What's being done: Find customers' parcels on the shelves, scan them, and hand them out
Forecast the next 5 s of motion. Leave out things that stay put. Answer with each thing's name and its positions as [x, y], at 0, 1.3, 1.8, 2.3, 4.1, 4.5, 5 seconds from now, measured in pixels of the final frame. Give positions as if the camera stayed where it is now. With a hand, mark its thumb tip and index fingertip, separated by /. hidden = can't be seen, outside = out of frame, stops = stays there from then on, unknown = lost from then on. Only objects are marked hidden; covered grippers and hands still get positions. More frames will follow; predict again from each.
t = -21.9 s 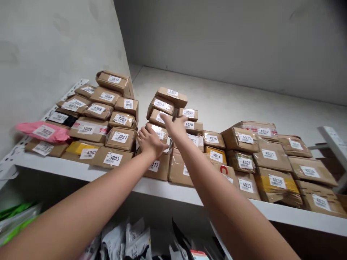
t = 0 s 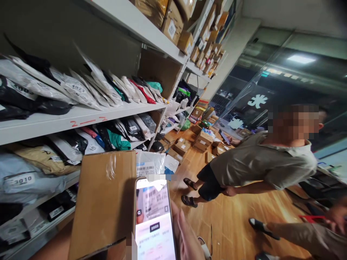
brown cardboard box: hidden hidden hidden [123, 184] [225, 177] [231, 166] [239, 151]
white plastic mailer labeled 4011: hidden hidden hidden hidden [208, 146] [211, 137] [219, 134]
smartphone: [155, 220] [152, 213] [151, 214] [160, 209] [245, 186] hidden hidden
right hand: [180, 208]/[162, 200] [163, 211]/[159, 188] [163, 215]/[158, 188] [179, 201]/[159, 193] [233, 171]/[230, 170] unknown

